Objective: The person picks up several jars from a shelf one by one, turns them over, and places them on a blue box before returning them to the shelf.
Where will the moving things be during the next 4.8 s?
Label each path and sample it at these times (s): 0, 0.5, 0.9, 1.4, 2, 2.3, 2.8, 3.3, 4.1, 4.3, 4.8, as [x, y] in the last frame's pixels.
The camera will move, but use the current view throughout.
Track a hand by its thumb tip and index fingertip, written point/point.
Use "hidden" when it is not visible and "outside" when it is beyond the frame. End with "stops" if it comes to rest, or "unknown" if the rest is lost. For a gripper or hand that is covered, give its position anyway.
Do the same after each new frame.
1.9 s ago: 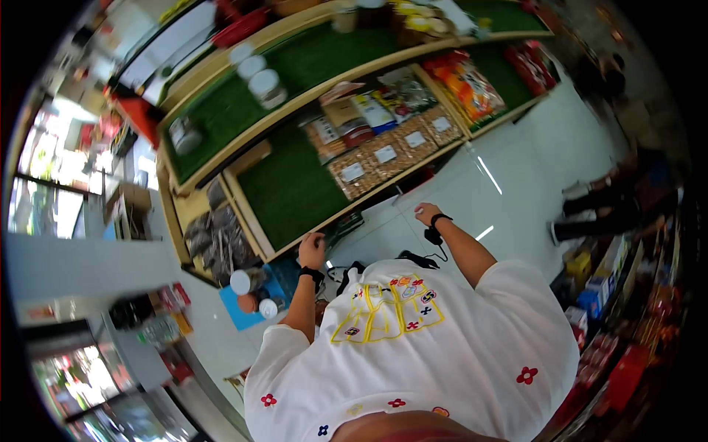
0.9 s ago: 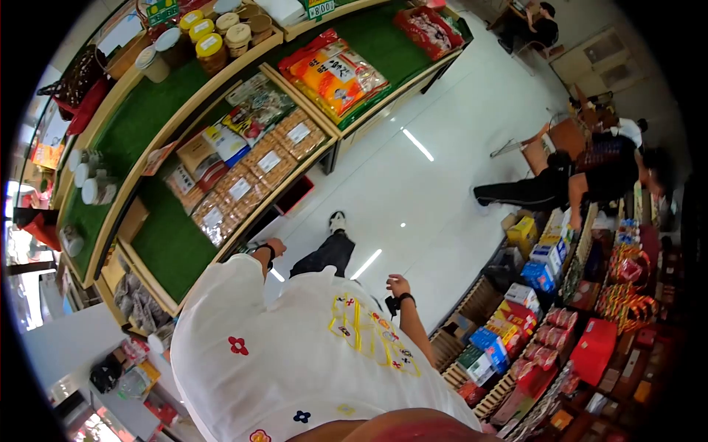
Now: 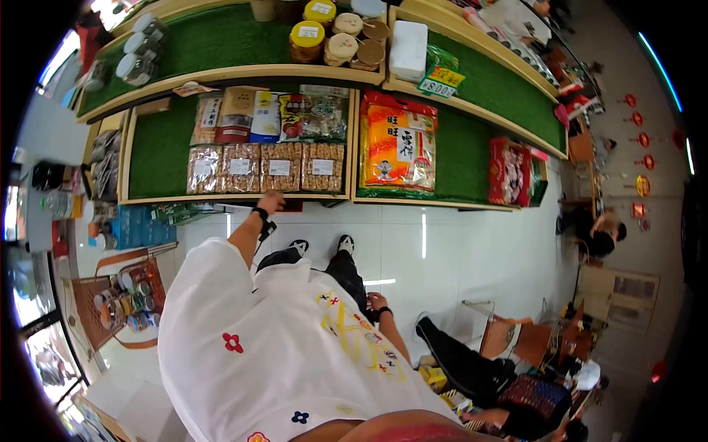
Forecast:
left hand: [282, 193]/[285, 194] [293, 270]/[291, 268] [292, 317]/[292, 315] [262, 325]/[262, 323] [246, 324]/[245, 320] [203, 328]/[202, 324] [172, 286]/[173, 283] [91, 157]/[93, 155] [100, 77]/[86, 81] [93, 84]/[75, 79] [105, 90]/[99, 80]
right hand: [367, 290]/[365, 289] [413, 233]/[411, 233] [366, 210]/[365, 212] [313, 237]/[314, 236] [282, 244]/[285, 243] [260, 225]/[264, 222] [173, 210]/[173, 209] [260, 168]/[258, 171] [223, 254]/[226, 251] [208, 224]/[210, 217] [92, 111]/[92, 104]

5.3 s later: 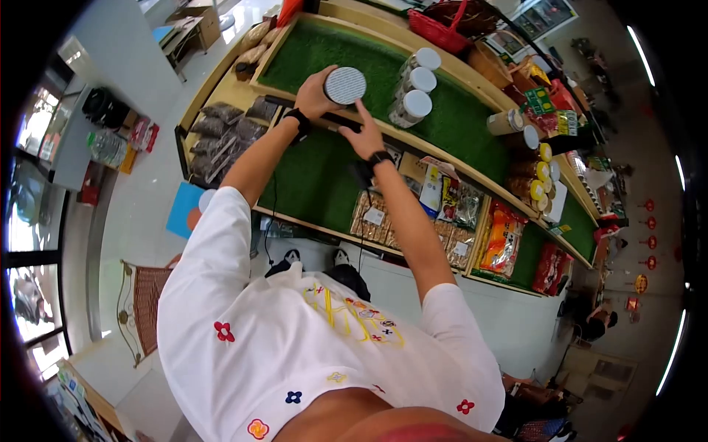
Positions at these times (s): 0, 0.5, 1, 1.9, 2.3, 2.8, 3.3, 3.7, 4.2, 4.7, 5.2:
large clear jar with patterned silver lid: [344, 86] [367, 237] [335, 260] [229, 279] [200, 247] [202, 244] [200, 243] [187, 225] stops
left hand: [347, 102]/[337, 66] [364, 247]/[366, 214] [341, 282]/[322, 251] [234, 293]/[207, 280] [214, 264]/[191, 263] [214, 261]/[196, 259] [239, 295]/[233, 293] [209, 271]/[202, 268] [222, 269]/[217, 265] [271, 333]/[270, 331] [260, 330]/[257, 329]
right hand: [342, 125]/[359, 95] [372, 230]/[361, 229] [338, 273]/[325, 238] [229, 293]/[205, 279] [200, 255]/[178, 247] [200, 253]/[178, 243] [197, 251]/[178, 241] [184, 239]/[168, 223] [185, 233]/[169, 217] [187, 231]/[171, 213] [180, 232]/[165, 216]

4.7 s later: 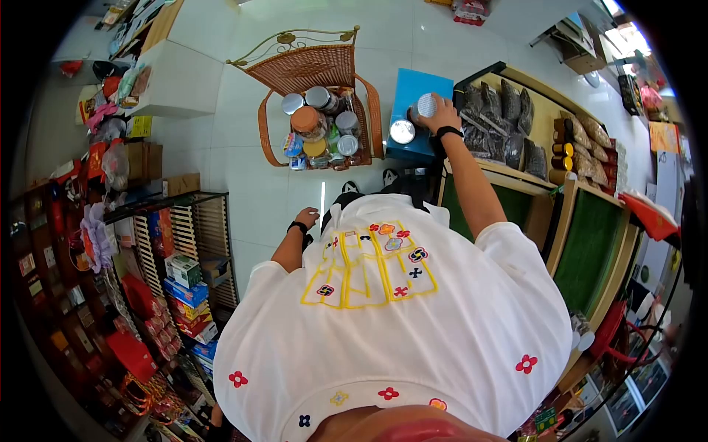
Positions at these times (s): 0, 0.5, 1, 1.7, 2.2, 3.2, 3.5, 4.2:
left hand: [318, 212]/[318, 208] [321, 204]/[321, 198] [314, 215]/[312, 213] [319, 211]/[321, 209] [342, 223]/[345, 221] [319, 335]/[322, 330] [330, 342]/[328, 334] [419, 408]/[419, 405]
right hand: [420, 114]/[434, 91] [419, 109]/[434, 88] [426, 173]/[426, 163] [371, 280]/[373, 280] [365, 326]/[368, 324] [327, 357]/[327, 355] [314, 349]/[313, 347] [314, 353]/[315, 351]

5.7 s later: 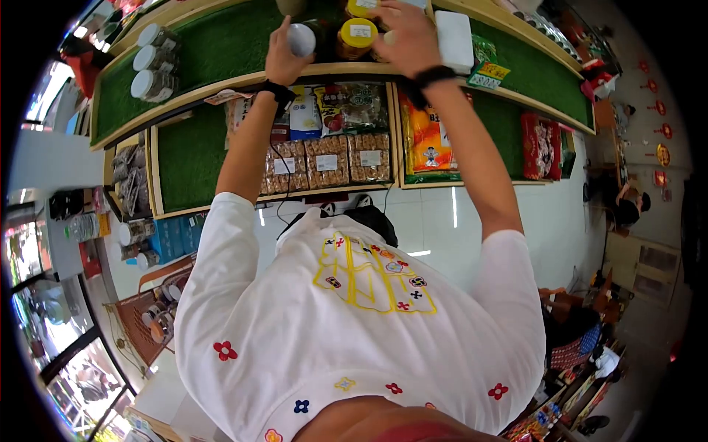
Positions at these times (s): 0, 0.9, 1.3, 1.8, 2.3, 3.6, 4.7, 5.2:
dark jar with white lid: [302, 40] [346, 225] [350, 248] [325, 243] [226, 269] [143, 256] [122, 263] [124, 263]
left hand: [313, 48]/[288, 15] [350, 237]/[332, 218] [361, 258]/[337, 253] [333, 255]/[308, 240] [233, 278]/[204, 268] [142, 269]/[128, 258] [125, 261]/[114, 263] [128, 258]/[117, 262]
right hand: [372, 33]/[371, 6] [357, 236]/[336, 216] [364, 252]/[340, 246] [332, 253]/[310, 241] [235, 279]/[215, 263] [148, 262]/[135, 250] [188, 243]/[189, 237] [240, 260]/[245, 256]

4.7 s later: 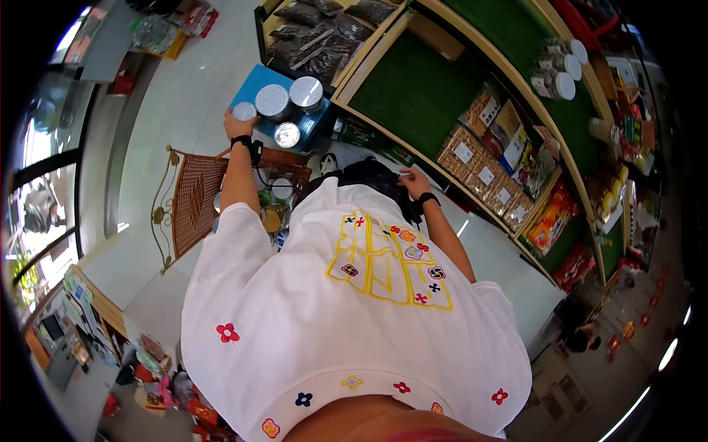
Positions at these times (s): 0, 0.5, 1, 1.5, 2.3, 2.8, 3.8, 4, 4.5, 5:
left hand: [258, 114]/[231, 104] [262, 114]/[234, 105] [251, 114]/[228, 112] [361, 155]/[356, 156] [434, 211]/[433, 208] [457, 222]/[454, 219] [492, 231]/[488, 229] [494, 242]/[490, 240] [481, 250]/[478, 248] [492, 240]/[489, 238]
right hand: [400, 175]/[400, 169] [420, 221]/[421, 219] [441, 207]/[441, 204] [435, 238]/[432, 237] [412, 291]/[413, 289] [433, 295]/[430, 294] [479, 311]/[478, 309] [499, 300]/[497, 299] [515, 275]/[513, 273] [520, 273]/[518, 271]

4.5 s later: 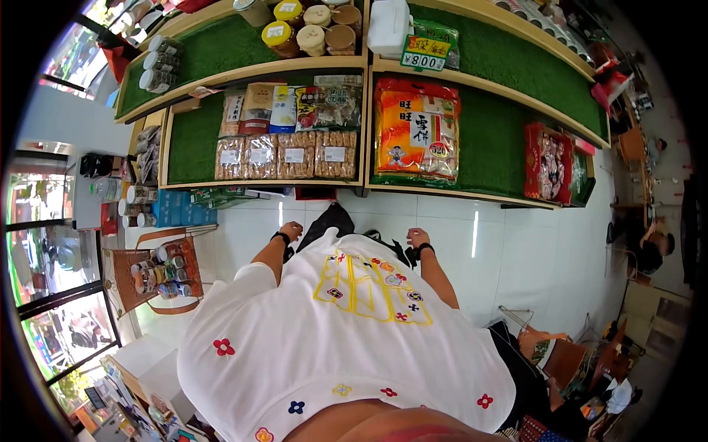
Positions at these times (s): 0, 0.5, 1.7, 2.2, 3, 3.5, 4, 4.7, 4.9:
small clear jar with pale gray lid: outside outside outside outside [377, 142] [370, 204] [349, 238] [314, 282] [306, 290]
left hand: [302, 225]/[303, 225] [306, 206]/[307, 207] outside outside [380, 157]/[372, 125] [377, 218]/[361, 200] [355, 255]/[343, 235] [325, 297]/[307, 279] [316, 300]/[297, 288]
right hand: [408, 228]/[407, 228] [413, 222]/[412, 221] [337, 7]/outside [341, 1]/outside [380, 152]/[370, 114] [377, 212]/[354, 194] [351, 252]/[336, 233] [318, 295]/[302, 284] [308, 298]/[291, 291]

